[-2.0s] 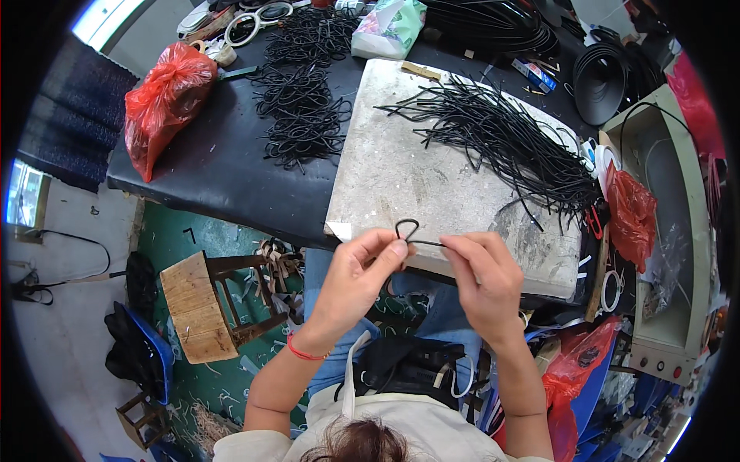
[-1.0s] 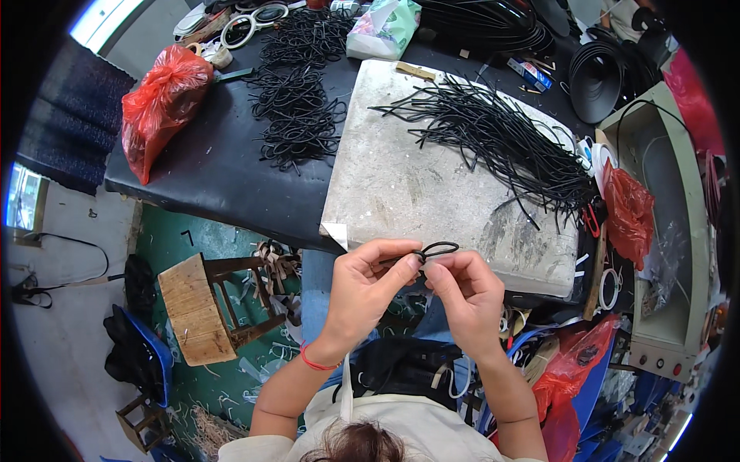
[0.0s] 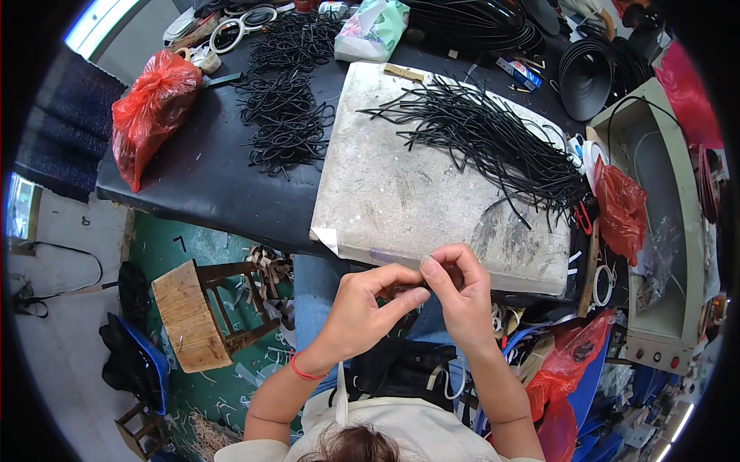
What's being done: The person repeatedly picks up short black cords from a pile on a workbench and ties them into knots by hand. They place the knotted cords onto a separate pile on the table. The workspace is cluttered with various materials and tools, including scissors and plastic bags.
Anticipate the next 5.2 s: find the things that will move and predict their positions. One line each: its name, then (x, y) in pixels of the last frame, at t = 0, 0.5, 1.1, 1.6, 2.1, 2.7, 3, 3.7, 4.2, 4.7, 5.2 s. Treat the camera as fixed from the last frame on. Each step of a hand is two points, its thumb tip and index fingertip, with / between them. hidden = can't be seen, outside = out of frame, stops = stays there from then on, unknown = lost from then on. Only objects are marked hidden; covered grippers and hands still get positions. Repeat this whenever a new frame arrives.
short black cord: (421, 285) (427, 269) (422, 296) (372, 222) (374, 207) (358, 234) (351, 246) hidden hidden hidden (229, 157)
wooden stool: (203, 313) (203, 313) (203, 313) (203, 313) (187, 312) (157, 304) stops
left hand: (421, 299)/(419, 280) (419, 288)/(417, 275) (396, 319)/(390, 310) (339, 342)/(341, 343) (218, 339)/(197, 320) (331, 369)/(338, 375) (265, 366)/(271, 373) (232, 278)/(239, 284) (212, 274)/(217, 281) (123, 173)/(106, 149) (135, 77)/(131, 58)
right hand: (429, 261)/(430, 265) (437, 250)/(435, 265) (431, 293)/(437, 310) (362, 216)/(370, 219) (364, 196)/(372, 202) (371, 205)/(371, 201) (345, 234)/(348, 215) (381, 192)/(385, 190) (360, 203)/(368, 196) (240, 183)/(253, 197) (209, 153)/(220, 153)

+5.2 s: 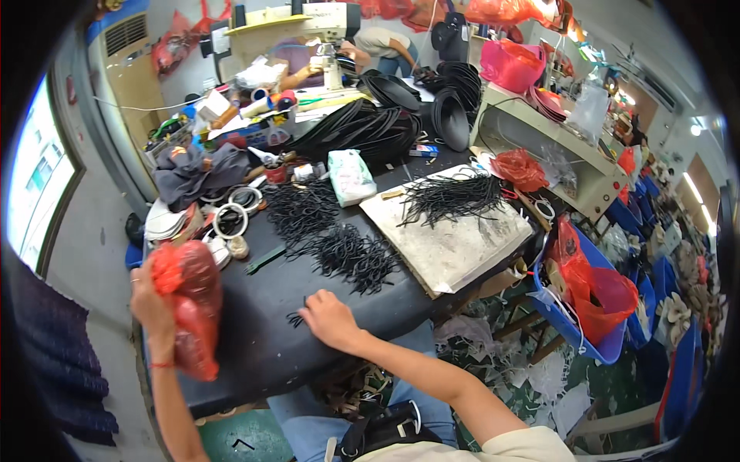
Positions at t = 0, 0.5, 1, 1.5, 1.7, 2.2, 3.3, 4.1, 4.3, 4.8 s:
short black cord: (298, 316) (291, 325) (291, 325) (291, 325) (291, 325) (291, 325) (291, 325) (291, 325) (291, 325) (217, 366)
full red plastic bag: (188, 303) (173, 305) stops
bundle of straight black cords: (453, 198) (453, 198) (438, 202) (435, 199) (433, 195) (334, 259) (340, 282) stops
pile of knotted black cords: (353, 256) (353, 256) (353, 256) (300, 212) (291, 211) (295, 224) stops
left hand: (168, 277)/(154, 255) (172, 306)/(156, 263) (355, 315)/(352, 269) (319, 235)/(323, 224) (310, 234)/(317, 215) (259, 339)/(264, 322) (318, 461)/(316, 459) (236, 410)/(236, 405) (240, 351)/(236, 339) (221, 368)/(218, 361)
right hand: (303, 311)/(311, 307) (472, 214)/(450, 181) (464, 199)/(456, 189) (467, 198)/(461, 186) (466, 189)/(456, 173) (365, 243)/(352, 228) (440, 414)/(440, 421) (427, 366)/(427, 361) (314, 390)/(314, 376) (419, 415)/(417, 433)

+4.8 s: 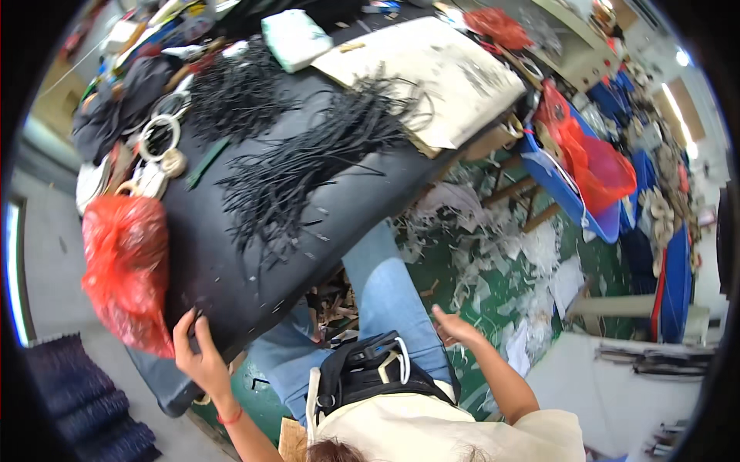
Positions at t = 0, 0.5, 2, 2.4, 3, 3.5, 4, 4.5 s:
short black cord: (194, 319) (210, 309) (332, 332) (349, 332) (347, 343) (363, 354) (318, 322) (318, 330)
left hand: (197, 321)/(192, 313) (204, 324)/(194, 310) (306, 355)/(304, 352) (328, 357)/(327, 340) (326, 362)/(327, 352) (343, 374)/(350, 362) (301, 346)/(293, 330) (302, 349)/(312, 337)
right hand: (432, 304)/(433, 324) (416, 335)/(411, 343) (311, 339)/(318, 340) (329, 330)/(336, 334) (325, 337)/(333, 343) (333, 336)/(352, 347) (305, 323)/(313, 332) (290, 333)/(284, 332)

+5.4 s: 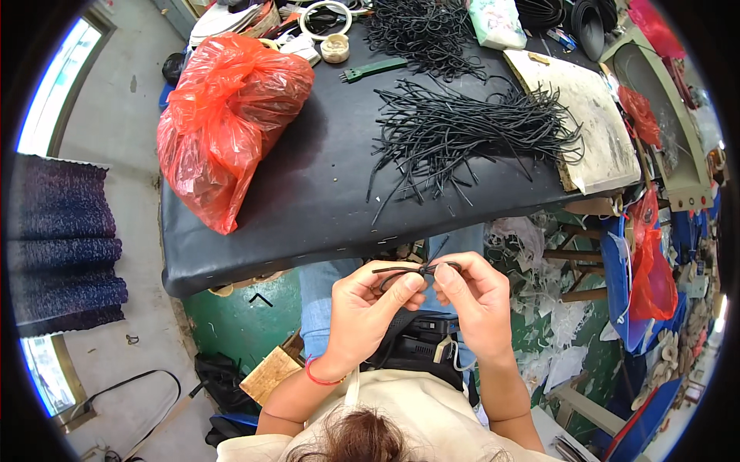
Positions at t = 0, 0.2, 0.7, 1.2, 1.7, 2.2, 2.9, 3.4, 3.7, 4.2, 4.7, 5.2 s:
short black cord: (421, 270) (421, 269) (414, 270) (425, 283) (432, 293) (409, 276) (424, 228) (410, 199) (424, 185) (404, 253) (335, 211) (272, 174)
full red plastic bag: (229, 122) (229, 122) (229, 122) (229, 122) (229, 122) (229, 122) (222, 104) outside outside stops
left hand: (413, 278)/(415, 266) (413, 277)/(414, 269) (403, 278)/(405, 276) (423, 293)/(428, 277) (421, 304)/(427, 292) (409, 284)/(414, 287) (180, 95)/(174, 78) outside (355, 122)/(348, 102) (386, 256)/(393, 251) (320, 205)/(320, 208) (464, 156)/(467, 107)
right hand: (441, 275)/(434, 268) (434, 283)/(429, 276) (431, 284)/(423, 275) (431, 268)/(432, 268) (440, 262)/(438, 275) (416, 271)/(430, 279) (419, 222)/(424, 236) (413, 188)/(418, 198) (433, 162)/(425, 177) (423, 249)/(409, 255) (448, 206)/(448, 201) (502, 144)/(489, 100)

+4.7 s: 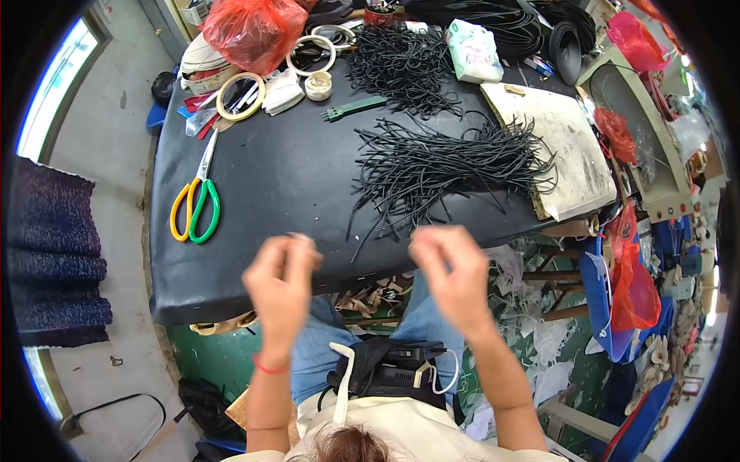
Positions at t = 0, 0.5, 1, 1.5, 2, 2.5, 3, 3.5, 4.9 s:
short black cord: (316, 249) (257, 211) stops
short black cord: hidden hidden hidden hidden (386, 230) (390, 279) (350, 278) (347, 303) (366, 294)
bundle of straight black cords: (445, 164) (453, 164) (378, 184) stops
yellow and green scissors: (197, 196) (197, 196) (197, 196) (187, 158) stops
left hand: (302, 244)/(302, 246) (440, 193)/(443, 146) (253, 241)/(256, 213) (190, 165)/(194, 146) (362, 243)/(372, 237) (359, 308)/(372, 307) (352, 290)/(363, 279) (337, 287)/(350, 284) (352, 305)/(357, 289)
right hand: (424, 244)/(424, 239) (477, 177)/(465, 136) (399, 205)/(402, 155) (389, 176)/(388, 166) (404, 231)/(406, 214) (421, 261)/(421, 247) (374, 294)/(366, 282) (377, 302)/(369, 289) (375, 322)/(365, 312)

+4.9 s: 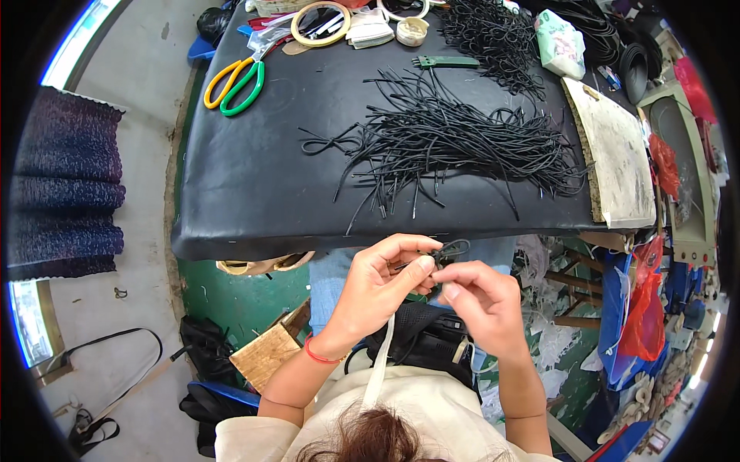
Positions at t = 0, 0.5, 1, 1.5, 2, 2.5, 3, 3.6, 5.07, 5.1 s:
short black cord: (445, 253) (445, 249) (453, 254) (453, 289) (441, 295) (449, 286) (431, 271) (423, 270) (485, 286) (484, 288)
left hand: (428, 262)/(434, 246) (434, 265)/(433, 246) (436, 267)/(439, 251) (447, 301)/(446, 284) (442, 306)/(435, 301) (444, 301)/(447, 293) (427, 278)/(430, 277) (427, 271)/(432, 283) (478, 289)/(473, 285) (479, 292)/(472, 288)
right hand: (448, 285)/(441, 273) (447, 264)/(451, 268) (445, 255)/(454, 247) (460, 247)/(461, 250) (450, 277)/(456, 292) (460, 266)/(467, 288) (444, 277)/(442, 274) (443, 286)/(436, 274) (493, 300)/(489, 285) (493, 304)/(488, 289)

